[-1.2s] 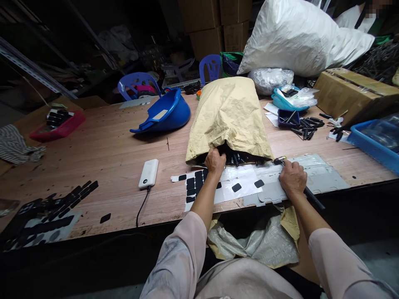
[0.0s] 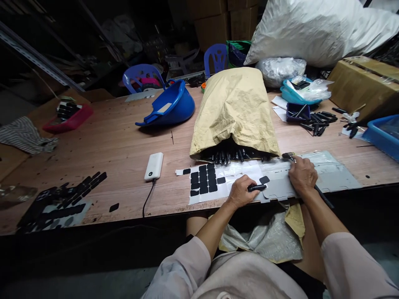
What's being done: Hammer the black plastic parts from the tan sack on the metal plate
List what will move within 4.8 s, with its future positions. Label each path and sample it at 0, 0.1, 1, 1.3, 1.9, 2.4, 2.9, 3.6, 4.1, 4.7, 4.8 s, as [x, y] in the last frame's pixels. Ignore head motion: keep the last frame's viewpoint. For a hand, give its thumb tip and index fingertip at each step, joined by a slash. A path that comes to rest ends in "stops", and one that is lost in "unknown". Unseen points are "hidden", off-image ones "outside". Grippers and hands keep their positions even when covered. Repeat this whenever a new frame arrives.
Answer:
small hammer with black handle: [305, 178] [306, 175] [281, 202] [284, 202] [305, 182] stops
black plastic part: [256, 188] [256, 188] [256, 186] [256, 187] [258, 188] [270, 235] hidden hidden hidden hidden hidden
black plastic part: hidden hidden hidden hidden hidden hidden hidden hidden [211, 176] [254, 193] [254, 193]
left hand: [257, 191]/[256, 187] [257, 191]/[256, 186] [258, 189]/[259, 185] [258, 189]/[258, 186] [258, 190]/[258, 186] [266, 238]/[263, 231] [247, 236]/[247, 234] [208, 162]/[209, 158] [214, 177]/[214, 174] [255, 198]/[254, 191] [255, 197]/[254, 191]
right hand: [292, 162]/[292, 157] [295, 162]/[295, 155] [271, 194]/[266, 184] [276, 191]/[270, 181] [291, 165]/[290, 162] stops

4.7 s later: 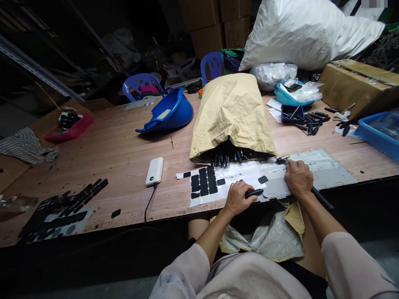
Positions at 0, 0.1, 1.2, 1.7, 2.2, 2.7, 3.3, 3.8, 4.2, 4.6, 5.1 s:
small hammer with black handle: [303, 181] [304, 181] [279, 207] [307, 187] [300, 182] [301, 183] [301, 184] [301, 183] [301, 183] [301, 183] [279, 206]
black plastic part: [254, 193] [254, 193] [251, 194] [254, 193] [256, 203] hidden hidden hidden hidden hidden hidden
black plastic part: hidden hidden hidden hidden hidden hidden hidden hidden [246, 186] [253, 193] [252, 192]
left hand: [255, 197]/[254, 191] [255, 197]/[254, 191] [255, 197]/[255, 193] [255, 198]/[254, 193] [259, 209]/[258, 204] [245, 232]/[243, 233] [237, 184]/[241, 187] [207, 160]/[207, 156] [244, 188]/[245, 184] [254, 196]/[253, 191] [254, 196]/[254, 191]
right hand: [288, 165]/[287, 161] [288, 165]/[287, 161] [269, 198]/[263, 188] [290, 170]/[287, 165] [286, 166]/[286, 162] [286, 167]/[287, 162] [286, 166]/[287, 162] [287, 165]/[287, 162] [286, 166]/[287, 162] [286, 165]/[287, 162] [270, 192]/[265, 186]

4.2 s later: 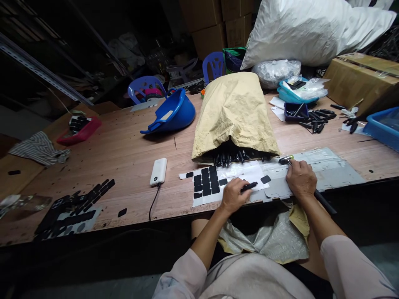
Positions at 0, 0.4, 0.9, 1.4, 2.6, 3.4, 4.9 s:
small hammer with black handle: [305, 183] [305, 183] [282, 206] [278, 210] [305, 179] stops
black plastic part: [249, 186] [256, 193] [255, 193] [254, 193] [256, 195] hidden hidden
left hand: [247, 188]/[248, 184] [257, 196]/[256, 191] [257, 196]/[257, 191] [258, 195]/[258, 191] [260, 201]/[259, 197] [253, 241]/[252, 241] [257, 194]/[255, 190]
right hand: [290, 166]/[291, 161] [290, 165]/[291, 161] [273, 193]/[268, 186] [268, 200]/[261, 190] [291, 164]/[291, 159] stops

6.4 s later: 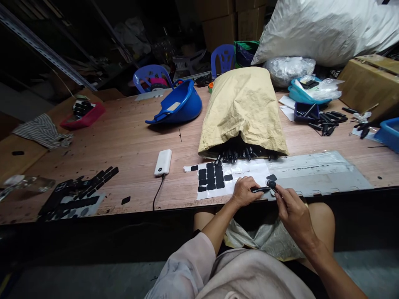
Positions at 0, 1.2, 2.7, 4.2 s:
small hammer with black handle: [287, 205] [316, 183] stops
left hand: [262, 193]/[260, 191] [262, 194]/[259, 190] [224, 162]/[227, 165] [262, 194]/[261, 189]
right hand: [276, 195]/[270, 186] [301, 165]/[302, 161] stops

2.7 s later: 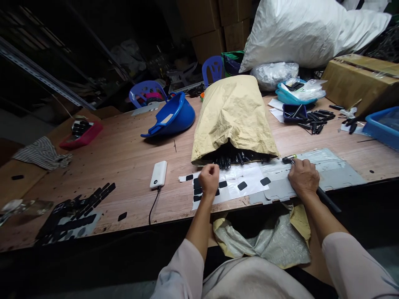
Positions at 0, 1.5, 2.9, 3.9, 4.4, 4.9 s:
small hammer with black handle: [309, 182] [309, 182] [278, 210] [287, 205] [313, 181] [308, 180]
left hand: [217, 168]/[220, 171] [258, 197]/[256, 192] [257, 196]/[258, 192] [258, 196]/[259, 191] [260, 198]/[259, 192] [261, 206]/[262, 200]
right hand: [293, 166]/[294, 161] [293, 166]/[294, 160] [269, 200]/[263, 191] [278, 194]/[273, 184] [295, 164]/[293, 160] [292, 164]/[292, 159]

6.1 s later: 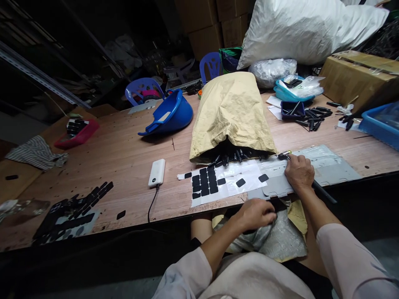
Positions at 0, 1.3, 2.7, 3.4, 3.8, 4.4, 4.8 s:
small hammer with black handle: [305, 176] [304, 176] [304, 178] [274, 207] [286, 202] [305, 175] [304, 176]
black plastic part: hidden [256, 161] [256, 191] stops
left hand: [273, 215]/[274, 213] [255, 165]/[259, 162] [257, 194]/[257, 190] stops
right hand: [289, 162]/[290, 156] [288, 161]/[290, 157] [291, 167]/[288, 161] [266, 197]/[259, 188] [275, 189]/[270, 181] [289, 160]/[289, 155] [288, 159]/[290, 156]

